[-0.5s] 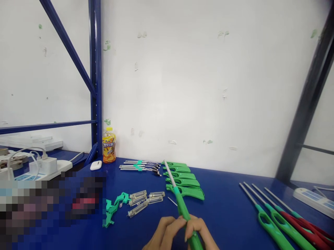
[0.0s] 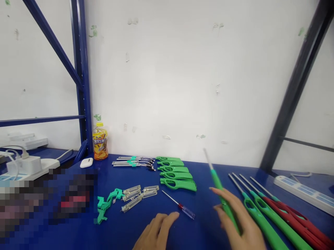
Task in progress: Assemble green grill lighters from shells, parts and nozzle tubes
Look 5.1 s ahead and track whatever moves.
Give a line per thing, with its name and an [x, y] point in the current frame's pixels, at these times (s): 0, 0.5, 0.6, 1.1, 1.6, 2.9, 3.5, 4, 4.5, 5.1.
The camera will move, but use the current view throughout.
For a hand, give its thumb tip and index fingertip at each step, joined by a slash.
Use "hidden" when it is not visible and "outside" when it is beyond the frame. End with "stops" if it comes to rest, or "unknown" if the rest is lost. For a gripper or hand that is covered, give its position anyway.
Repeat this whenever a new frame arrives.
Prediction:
assembled green grill lighter: [221, 193] [229, 203] [233, 208] stops
green shell half with trigger loop: [178, 185] [178, 185] [178, 185] [178, 185] [180, 189] [181, 187] [167, 221] outside outside outside
metal nozzle tube with teal collar and wires: hidden hidden hidden hidden hidden [143, 156] [144, 167] [117, 242] [111, 249] outside
right hand: [223, 208]/[215, 194] [228, 210]/[222, 202] [218, 203]/[213, 196] [184, 186]/[182, 184] [184, 194]/[185, 189] [189, 191]/[188, 186] [190, 224]/[179, 210] outside/[174, 239] outside/[174, 239] outside/[174, 240]

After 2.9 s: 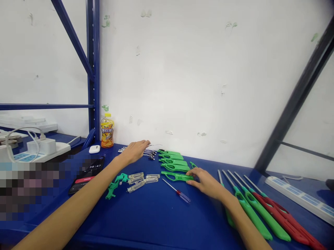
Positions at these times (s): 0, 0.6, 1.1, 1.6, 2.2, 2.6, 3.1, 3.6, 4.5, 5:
green shell half with trigger loop: [180, 177] [168, 201] [162, 225] [160, 226] [160, 229] [161, 224] stops
metal nozzle tube with teal collar and wires: [146, 147] [150, 155] [125, 214] [120, 218] [113, 226] [116, 223] [116, 222] [120, 217] stops
left hand: [149, 153]/[150, 147] [150, 160]/[153, 161] [135, 215]/[145, 213] [131, 216]/[144, 215] [129, 222]/[138, 225] [129, 221]/[141, 216] [129, 216]/[140, 213] [129, 219]/[144, 214] [129, 221]/[141, 219] [128, 219]/[140, 218]
right hand: [187, 181]/[186, 177] [186, 207]/[177, 195] [178, 233]/[172, 217] [177, 233]/[171, 217] [177, 235]/[171, 218] [178, 233]/[173, 218] [179, 233]/[173, 218] [178, 233]/[173, 218] [172, 233]/[173, 218] [165, 223]/[164, 226]

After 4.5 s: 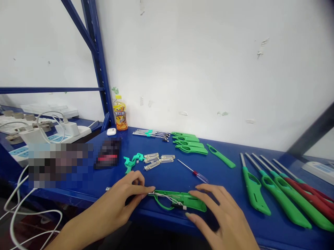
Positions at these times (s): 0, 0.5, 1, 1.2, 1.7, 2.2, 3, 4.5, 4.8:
teal plastic trigger piece: [128, 170] [128, 170] [128, 170] [129, 169] [135, 171] [141, 174] hidden hidden hidden
left hand: [147, 193]/[158, 193] [146, 191]/[157, 191] [134, 157]/[140, 153] [123, 166]/[131, 163] [127, 166]/[129, 169] [139, 163]/[139, 170] [165, 198]/[166, 196] [165, 187]/[162, 195] [164, 185]/[163, 191]
right hand: [190, 208]/[190, 194] [183, 198]/[181, 201] [182, 200]/[183, 205] [183, 200]/[184, 205] [185, 200]/[183, 204] stops

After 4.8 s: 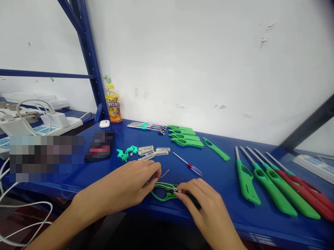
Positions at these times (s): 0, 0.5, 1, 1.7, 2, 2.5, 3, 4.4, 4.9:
teal plastic trigger piece: hidden [141, 172] [150, 167] [164, 188] [165, 188] [165, 188] stops
left hand: [156, 178]/[156, 184] [134, 161]/[141, 162] [141, 164]/[140, 171] [152, 182]/[151, 192] [154, 182]/[152, 192] [158, 181]/[155, 190] [156, 181]/[152, 193] [153, 179]/[161, 187] [152, 181]/[162, 192]

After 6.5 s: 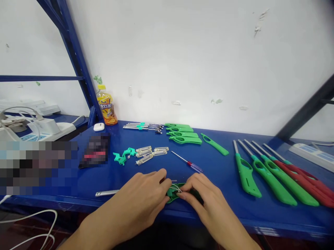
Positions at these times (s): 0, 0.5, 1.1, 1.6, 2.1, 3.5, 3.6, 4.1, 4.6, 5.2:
metal nozzle tube with teal collar and wires: [128, 192] [130, 191] [129, 190] [129, 190] [129, 190] [130, 188] [130, 188] [139, 190] [137, 189] [136, 188]
left hand: [164, 194]/[167, 196] [165, 196]/[168, 196] [163, 192]/[166, 196] [153, 188]/[166, 196] [151, 187]/[167, 196] [153, 191]/[169, 197] [151, 189]/[170, 196] [148, 177]/[157, 180] [148, 185]/[152, 191] [148, 184]/[153, 191]

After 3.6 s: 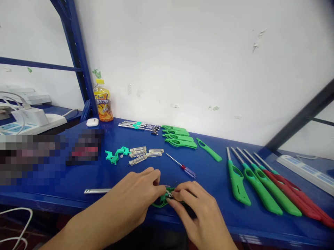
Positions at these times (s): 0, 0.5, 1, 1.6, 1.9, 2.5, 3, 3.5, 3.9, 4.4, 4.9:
metal nozzle tube with teal collar and wires: [119, 190] [129, 193] [127, 191] [125, 190] [123, 189] stops
left hand: [141, 192]/[161, 201] [139, 179]/[149, 183] [139, 188]/[142, 195] [139, 186]/[144, 195] [157, 183]/[161, 182] [151, 194]/[157, 203] [142, 190]/[156, 200] [147, 187]/[155, 198] [145, 187]/[158, 195] [139, 190]/[158, 199] [141, 190]/[158, 199]

